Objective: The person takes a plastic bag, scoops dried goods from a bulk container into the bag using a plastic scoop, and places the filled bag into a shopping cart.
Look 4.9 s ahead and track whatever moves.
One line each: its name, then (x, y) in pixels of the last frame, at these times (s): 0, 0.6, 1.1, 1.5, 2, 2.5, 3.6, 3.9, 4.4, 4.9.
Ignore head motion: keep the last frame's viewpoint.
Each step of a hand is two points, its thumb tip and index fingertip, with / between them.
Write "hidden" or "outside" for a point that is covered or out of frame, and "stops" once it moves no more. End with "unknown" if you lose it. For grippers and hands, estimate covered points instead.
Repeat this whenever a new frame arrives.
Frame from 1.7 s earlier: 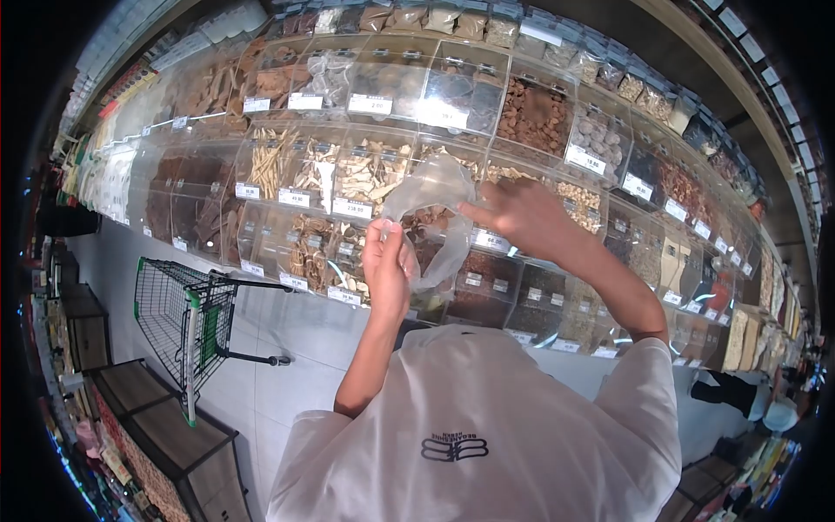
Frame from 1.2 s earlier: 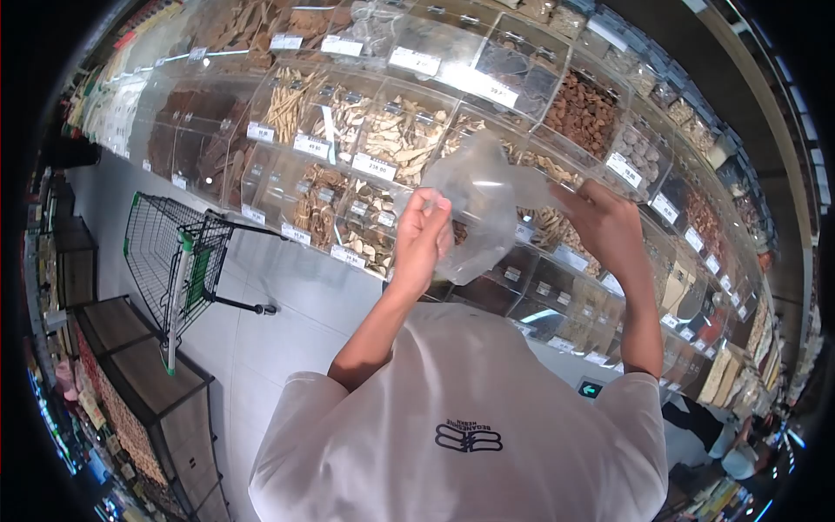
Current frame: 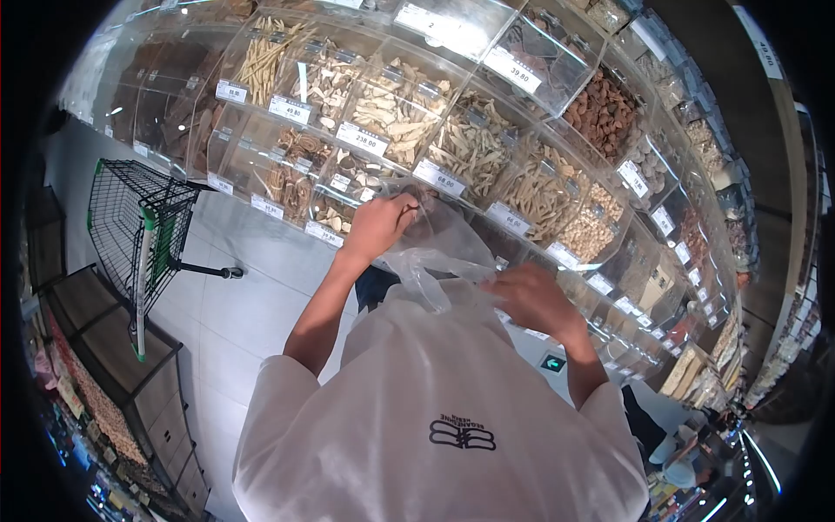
clear plastic bag: (441, 245) (449, 256) (446, 267) (463, 278) (483, 299) (481, 285) (489, 272) (488, 272) (482, 272) (481, 277)
translucent plastic scoop: (444, 278) (457, 277) (461, 281) (470, 286) (487, 265) (513, 265) (610, 135) (616, 130) (612, 128) (626, 148)
left hand: (416, 213)/(411, 211) (435, 198)/(426, 200) (435, 204)/(431, 200) (404, 233)/(397, 227) (464, 297)/(469, 291) (411, 281)/(424, 253) (454, 268)/(448, 255) (455, 278)/(440, 279) (438, 276)/(440, 271) (435, 281)/(447, 253)
right hand: (501, 306)/(487, 289) (506, 310)/(496, 289) (504, 316)/(497, 299) (507, 314)/(505, 294) (535, 287)/(530, 277) (545, 290)/(541, 274) (609, 147)/(612, 155) (610, 142)/(617, 140) (612, 143)/(621, 135) (623, 171)/(635, 160)

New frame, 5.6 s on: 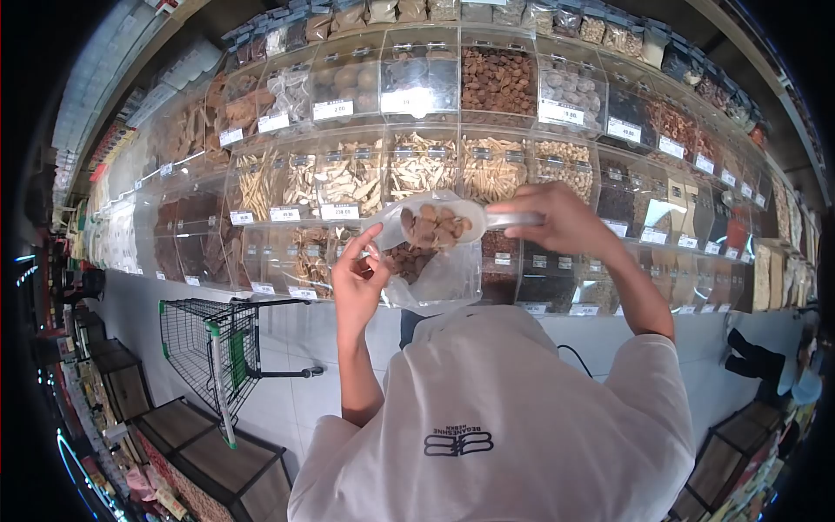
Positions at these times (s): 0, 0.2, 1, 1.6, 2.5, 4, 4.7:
clear plastic bag: (428, 261) (423, 255) (417, 243) (416, 241) (418, 246) (409, 243) (402, 240)
translucent plastic scoop: (450, 223) (432, 219) (521, 97) (506, 88) (521, 102) (507, 97) (494, 82)
left hand: (386, 265)/(382, 230) (383, 265)/(379, 230) (379, 256)/(373, 224) (377, 255)/(371, 221) (380, 257)/(375, 223) (370, 253)/(360, 218) (364, 252)/(356, 219)
right hand: (516, 236)/(494, 211) (485, 240)/(459, 230) (540, 92)/(545, 86) (509, 94)/(519, 98) (545, 122)/(550, 105) (528, 84)/(529, 86) (497, 87)/(508, 95)

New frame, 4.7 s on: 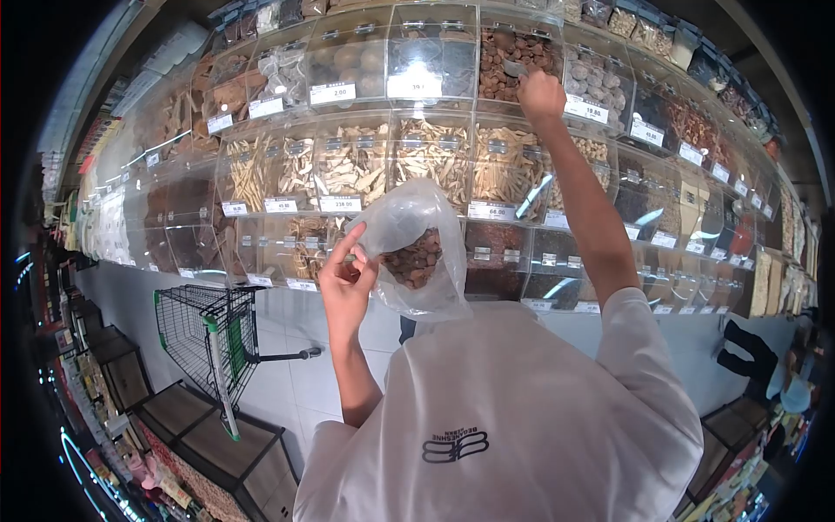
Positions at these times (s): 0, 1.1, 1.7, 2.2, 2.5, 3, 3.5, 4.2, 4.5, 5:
clear plastic bag: (415, 251) (426, 258) (426, 260) (425, 255) (425, 253) (427, 248) (433, 244) (430, 250) stops
translucent plastic scoop: (515, 69) (536, 122) (444, 225) (573, 108) (549, 96) (547, 89) (534, 95) (523, 82) (530, 74) (547, 96)
left hand: (373, 264)/(363, 227) (381, 272)/(364, 228) (386, 274)/(367, 228) (386, 267)/(372, 222) (382, 268)/(368, 226) (394, 260)/(385, 216) (402, 249)/(393, 207) (395, 260)/(386, 218) (394, 267)/(383, 224) (392, 268)/(383, 223)
right hand: (519, 76)/(530, 85) (572, 153)/(573, 125) (510, 249)/(474, 242) (609, 126)/(608, 107) (573, 87)/(576, 85) (575, 75)/(573, 72) (556, 95)/(560, 101) (527, 97)/(531, 81) (537, 101)/(542, 82) (576, 134)/(579, 109)

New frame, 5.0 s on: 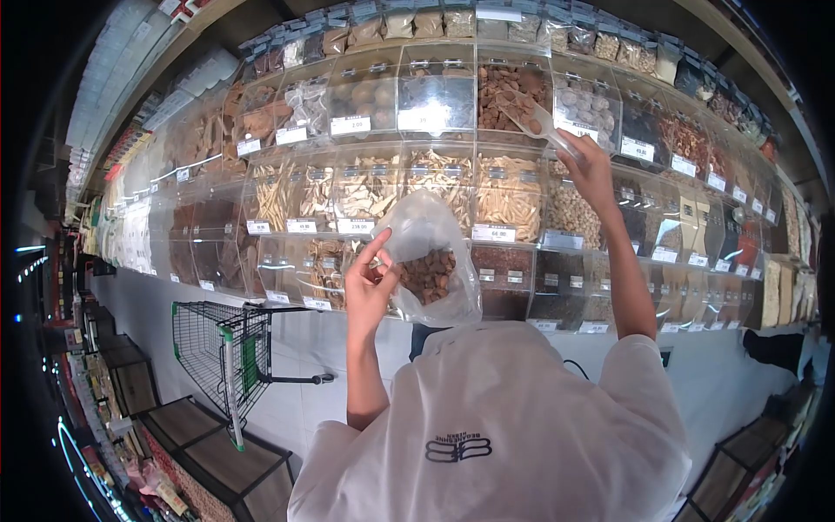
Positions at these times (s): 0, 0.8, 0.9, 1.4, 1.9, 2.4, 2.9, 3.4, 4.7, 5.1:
translucent plastic scoop: (532, 120) (462, 160) (519, 118) (529, 114) (517, 108) (520, 109) (534, 123) (482, 187) (526, 119) (522, 117)
left hand: (397, 273)/(390, 233) (389, 270)/(380, 232) (390, 270)/(382, 232) (389, 268)/(382, 230) (388, 269)/(382, 232) (387, 274)/(380, 237) (390, 273)/(383, 235) (386, 272)/(378, 234) (374, 278)/(364, 244) (384, 269)/(376, 233)
right hand: (561, 152)/(561, 129) (539, 183)/(516, 161) (569, 147)/(559, 122) (540, 101)/(539, 97) (525, 120)/(528, 122) (526, 123)/(534, 110) (547, 145)/(553, 130) (539, 218)/(533, 189) (541, 120)/(544, 112) (539, 123)/(543, 117)

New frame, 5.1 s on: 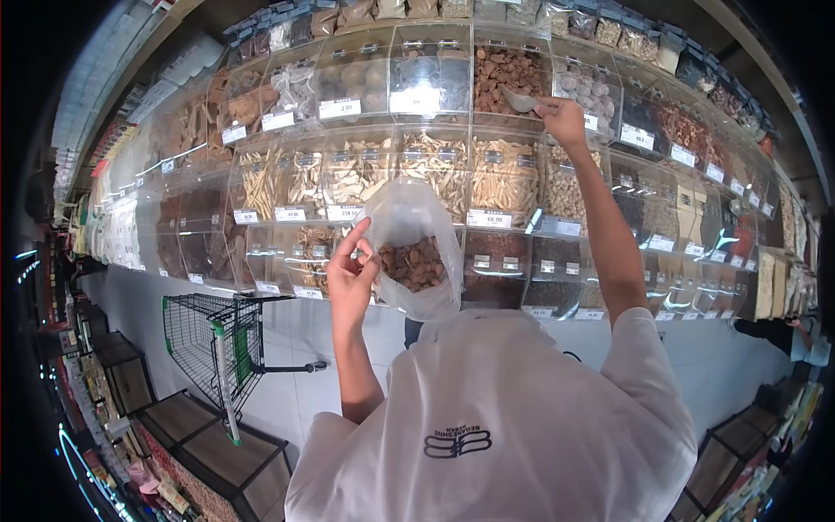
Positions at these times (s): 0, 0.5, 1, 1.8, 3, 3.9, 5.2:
clear plastic bag: (412, 251) (412, 249) (412, 252) (414, 265) (408, 254) (409, 264) (341, 301)
translucent plastic scoop: (521, 100) (520, 95) (527, 98) (441, 219) (518, 92) stops
left hand: (377, 259)/(368, 222) (377, 261)/(368, 223) (373, 262)/(364, 227) (374, 261)/(365, 221) (354, 270)/(342, 232) (428, 266)/(419, 257) (333, 301)/(340, 295)
right hand: (538, 107)/(541, 100) (529, 105)/(532, 94) (546, 124)/(553, 109) (508, 235)/(489, 210) (455, 272)/(436, 227) (388, 304)/(375, 292) (493, 227)/(492, 205)

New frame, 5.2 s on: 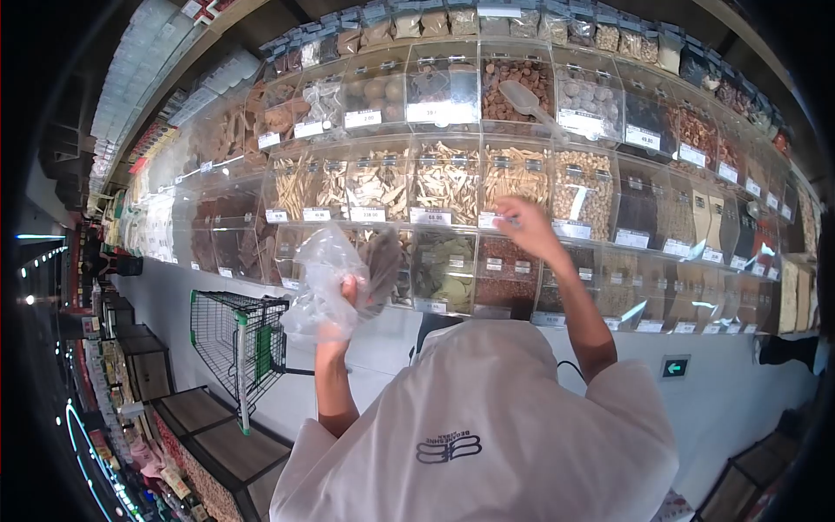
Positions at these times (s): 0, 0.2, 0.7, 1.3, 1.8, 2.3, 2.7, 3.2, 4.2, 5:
clear plastic bag: (347, 278) (318, 290) (315, 316) (324, 301) (291, 333) (283, 371) (217, 383) (209, 420) (201, 357) (237, 330)
translucent plastic scoop: (524, 100) (524, 100) (533, 100) (547, 151) (547, 145) (547, 145) hidden hidden hidden hidden
clear bin lid with price label: (513, 27) (513, 27) (513, 27) (513, 27) (521, 31) (511, 94) (478, 99) (478, 99) hidden hidden
left hand: (338, 274)/(347, 274) (285, 288)/(300, 284) (303, 316)/(300, 316) (303, 304)/(312, 304) (264, 329)/(281, 330) (257, 361)/(270, 360) (182, 394)/(192, 382) (173, 434)/(174, 423) (194, 358)/(193, 354) (241, 333)/(245, 327)
right hand: (496, 222)/(496, 203) (547, 144)/(554, 128) (568, 129)/(573, 119) (585, 152)/(586, 137) (551, 37)/(552, 35) (559, 97)/(554, 86) (383, 253)/(383, 280) (224, 320)/(216, 347) (212, 284)/(213, 289) (141, 358)/(134, 355)

